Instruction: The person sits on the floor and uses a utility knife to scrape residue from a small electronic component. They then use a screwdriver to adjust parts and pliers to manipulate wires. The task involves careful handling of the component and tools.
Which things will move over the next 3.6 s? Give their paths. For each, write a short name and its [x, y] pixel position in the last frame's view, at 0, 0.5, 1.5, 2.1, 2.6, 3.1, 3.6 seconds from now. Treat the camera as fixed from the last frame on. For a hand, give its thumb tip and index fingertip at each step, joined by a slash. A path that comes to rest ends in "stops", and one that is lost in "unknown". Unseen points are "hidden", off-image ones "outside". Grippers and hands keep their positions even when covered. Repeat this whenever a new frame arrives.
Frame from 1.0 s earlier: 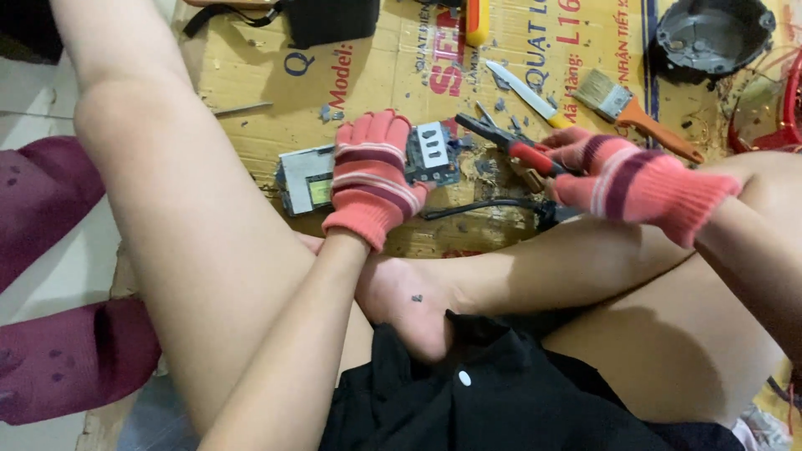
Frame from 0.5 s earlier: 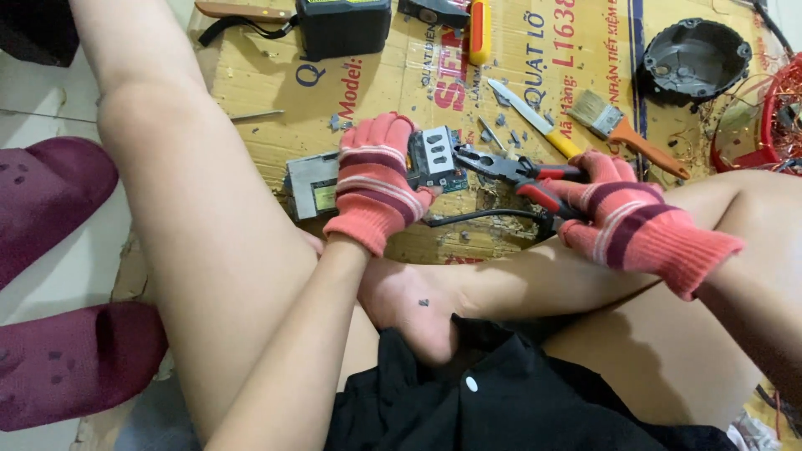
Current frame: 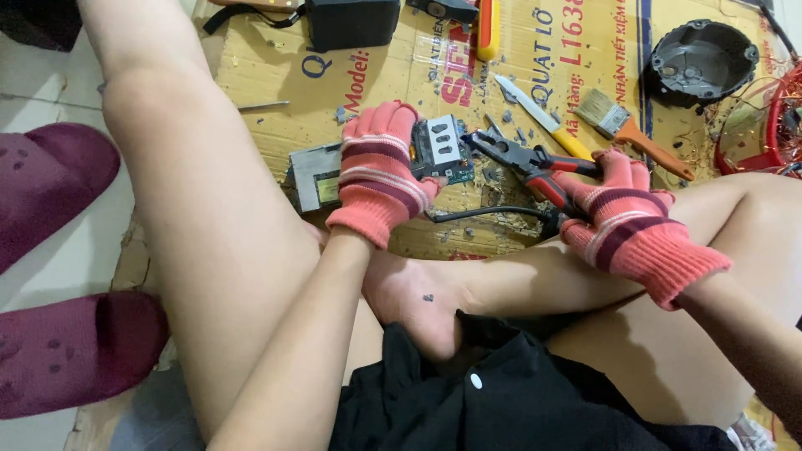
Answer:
red and black pliers: [531, 164] [522, 153] [494, 138] [484, 193] [478, 213] [585, 133] [567, 139]
circuit board with metal plates: [381, 164] [377, 163] [377, 176] [441, 190] stops
small blue capacitor: hidden hidden [442, 66] [457, 122] [438, 118] [421, 114] [485, 153]
left hand: [436, 179]/[416, 124] [435, 171]/[413, 117] [445, 170]/[426, 121] [465, 130]/[461, 111] [446, 125]/[441, 133] [410, 99]/[413, 118] [487, 142]/[478, 154]
right hand: [571, 232]/[555, 177] [556, 209]/[568, 137] [529, 210]/[488, 176] [520, 255]/[463, 218] [518, 255]/[469, 209] [617, 132]/[580, 134] [537, 148]/[492, 156]

